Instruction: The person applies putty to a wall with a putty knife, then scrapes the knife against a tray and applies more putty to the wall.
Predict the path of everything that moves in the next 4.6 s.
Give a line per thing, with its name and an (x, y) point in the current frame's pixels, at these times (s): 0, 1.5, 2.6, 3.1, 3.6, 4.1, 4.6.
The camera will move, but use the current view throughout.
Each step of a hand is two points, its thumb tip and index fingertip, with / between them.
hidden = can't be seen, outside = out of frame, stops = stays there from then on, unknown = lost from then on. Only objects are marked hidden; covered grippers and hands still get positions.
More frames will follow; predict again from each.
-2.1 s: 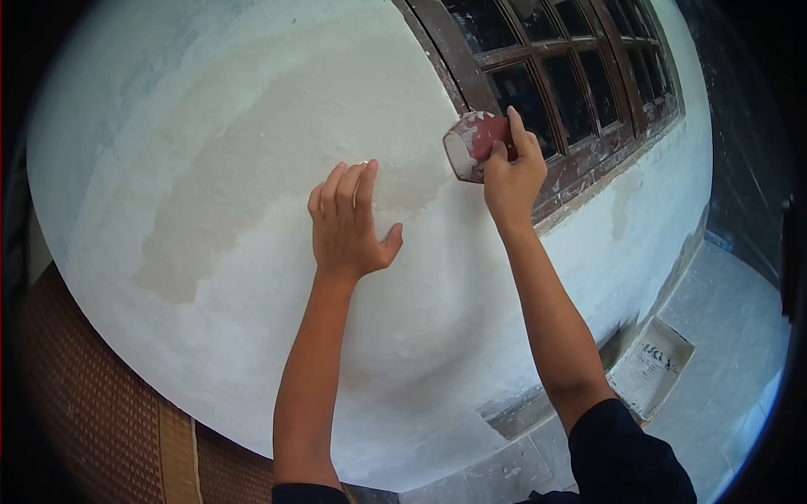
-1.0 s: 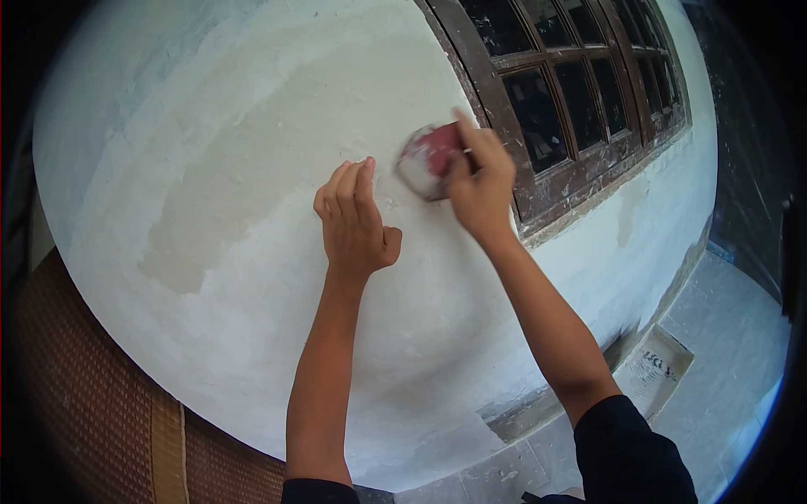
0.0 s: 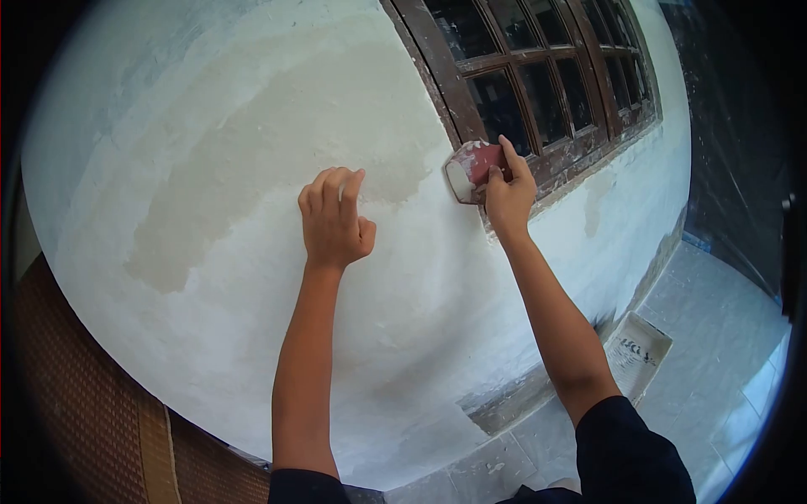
red plastic putty knife: (474, 171) (643, 288) (650, 341) (654, 338) (647, 335) stops
left hand: (355, 217)/(359, 170) (613, 324)/(617, 315) (620, 367)/(616, 357) (613, 375)/(604, 358) (607, 380)/(583, 384) stops
right hand: (495, 170)/(500, 138) (652, 284)/(649, 279) (656, 339)/(657, 334) (658, 339)/(658, 333) (653, 339)/(649, 331) stops

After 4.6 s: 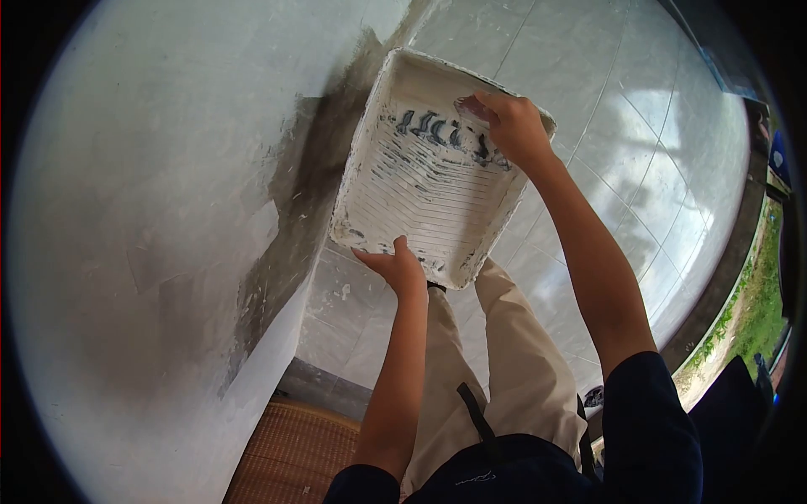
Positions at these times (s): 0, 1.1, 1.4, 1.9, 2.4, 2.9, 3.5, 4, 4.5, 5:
red plastic putty knife: (474, 108) (479, 113) (473, 122) (445, 98) (458, 123) (454, 127) (441, 174) (403, 217) (262, 277) (123, 446)
left hand: (398, 240)/(352, 244) (399, 242)/(354, 245) (403, 241)/(357, 248) (402, 242)/(357, 248) (403, 241)/(356, 248) (402, 242)/(355, 247) (396, 244)/(354, 248) (361, 273)/(320, 258) (259, 346)/(196, 331) (189, 458)/(127, 464)
right hand: (490, 115)/(473, 94) (491, 114)/(479, 90) (488, 114)/(482, 94) (461, 102)/(447, 81) (475, 112)/(466, 92) (467, 116)/(457, 98) (454, 162)/(448, 143) (418, 208)/(414, 191) (294, 286)/(273, 240) (149, 471)/(106, 431)

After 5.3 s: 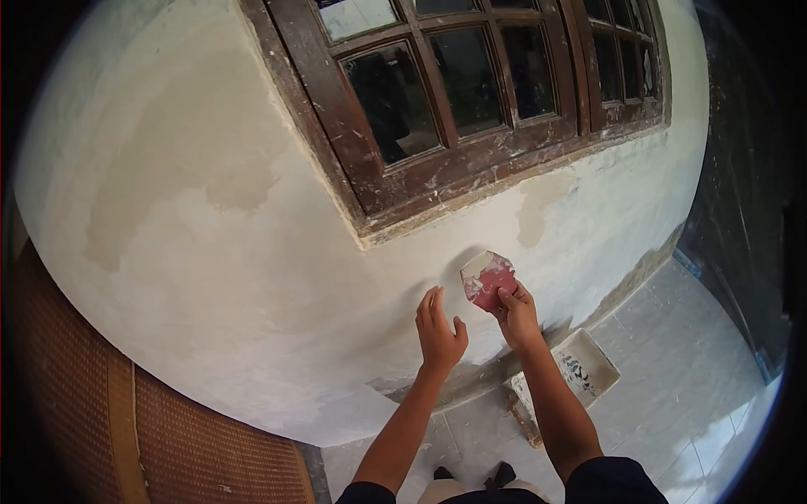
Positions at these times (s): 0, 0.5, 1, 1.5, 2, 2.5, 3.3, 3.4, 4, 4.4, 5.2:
red plastic putty knife: (488, 281) (374, 246) (255, 246) (197, 233) (189, 220) (198, 217) (195, 190) (194, 194) (183, 184) (167, 152) (183, 182)
left hand: (455, 319)/(440, 288) (336, 302)/(319, 269) (221, 262)/(204, 235) (169, 234)/(154, 218) (156, 236)/(137, 227) (150, 237)/(130, 229) (173, 213)/(154, 200) stops
right hand: (500, 289)/(495, 276) (385, 259)/(382, 243) (268, 267)/(270, 244) (212, 263)/(198, 239) (189, 246)/(186, 220) (196, 248)/(193, 218) (196, 172)/(192, 163) (196, 175)/(190, 167) (185, 154)/(177, 146) (167, 135)/(163, 126) (179, 157)/(174, 149)

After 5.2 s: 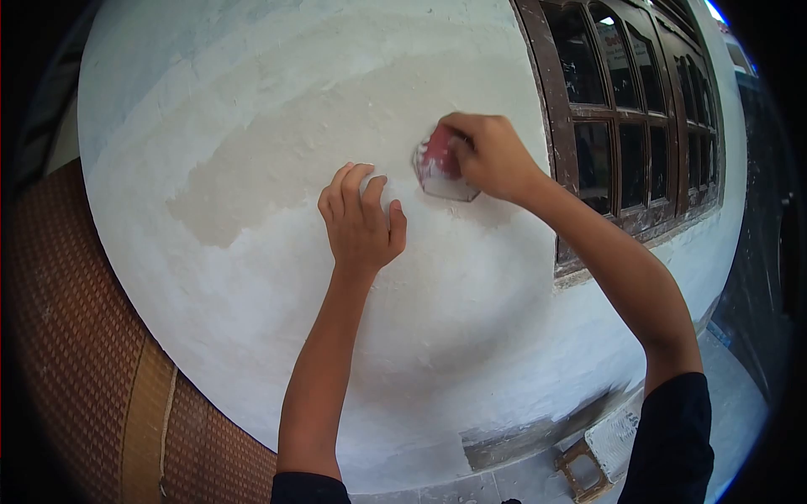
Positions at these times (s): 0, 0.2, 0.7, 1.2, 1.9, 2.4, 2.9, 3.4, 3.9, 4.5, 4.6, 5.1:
red plastic putty knife: (444, 165) (448, 152) (476, 119) (448, 168) (489, 160) (447, 163) (467, 162) (518, 155) (482, 186) (487, 183) (521, 172) (477, 185)
right hand: (458, 135)/(444, 123) (466, 127)/(451, 114) (492, 106)/(486, 90) (470, 146)/(462, 133) (513, 145)/(511, 129) (470, 136)/(459, 123) (489, 145)/(483, 129) (540, 145)/(542, 133) (507, 172)/(506, 157) (514, 168)/(514, 152) (534, 163)/(536, 147) (506, 174)/(506, 159)

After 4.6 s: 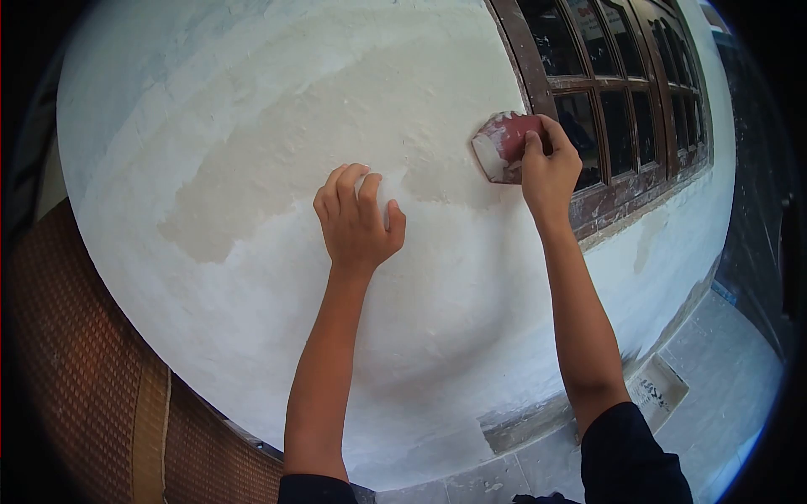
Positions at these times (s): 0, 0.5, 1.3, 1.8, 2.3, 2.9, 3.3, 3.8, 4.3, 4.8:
red plastic putty knife: (504, 147) (461, 166) (436, 163) (502, 134) (511, 164) (599, 245) (640, 291) (658, 332) (664, 358) (669, 370)
left hand: (389, 201)/(376, 172) (388, 202)/(375, 174) (391, 203)/(383, 178) (395, 207)/(388, 181) (398, 206)/(394, 178) (565, 293)/(575, 273) (614, 319)/(620, 303) (626, 354)/(629, 343) (633, 372)/(634, 356) (638, 384)/(638, 370)
right hand: (517, 137)/(516, 120) (489, 151)/(488, 137) (464, 145)/(458, 127) (524, 125)/(525, 110) (538, 152)/(538, 141) (616, 235)/(610, 230) (655, 285)/(651, 282) (669, 332)/(668, 327) (673, 356)/(674, 351) (675, 369)/(675, 365)

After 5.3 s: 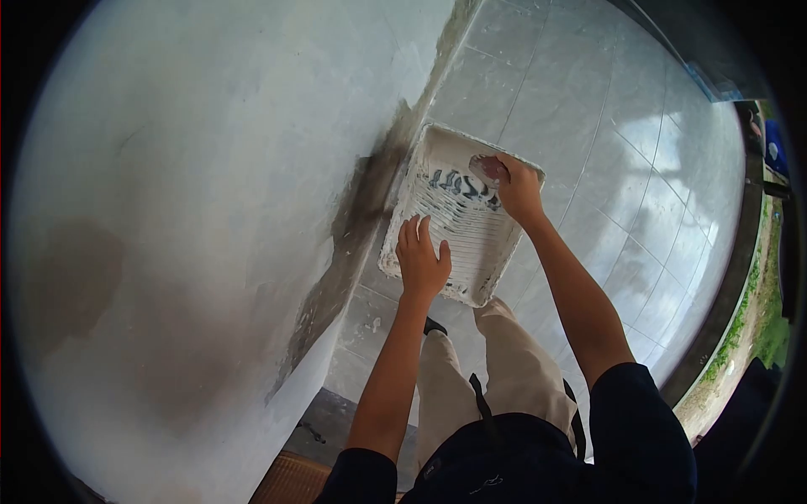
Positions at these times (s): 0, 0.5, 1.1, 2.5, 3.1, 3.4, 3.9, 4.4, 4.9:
red plastic putty knife: (488, 169) (478, 165) (486, 178) (475, 167) (456, 162) (444, 149) (443, 169) (440, 202) (435, 241)
left hand: (442, 244)/(427, 217) (413, 262)/(371, 257) (413, 263)/(382, 271) (417, 263)/(381, 270) (412, 263)/(383, 272) (411, 264)/(383, 271) (411, 264)/(382, 271) (409, 261)/(383, 270) (385, 276)/(364, 272)
right hand: (502, 168)/(497, 154) (494, 173)/(480, 154) (499, 172)/(491, 158) (488, 163)/(482, 149) (468, 158)/(462, 144) (453, 152)/(445, 137) (454, 160)/(449, 146) (448, 190)/(440, 178) (443, 233)/(438, 222)

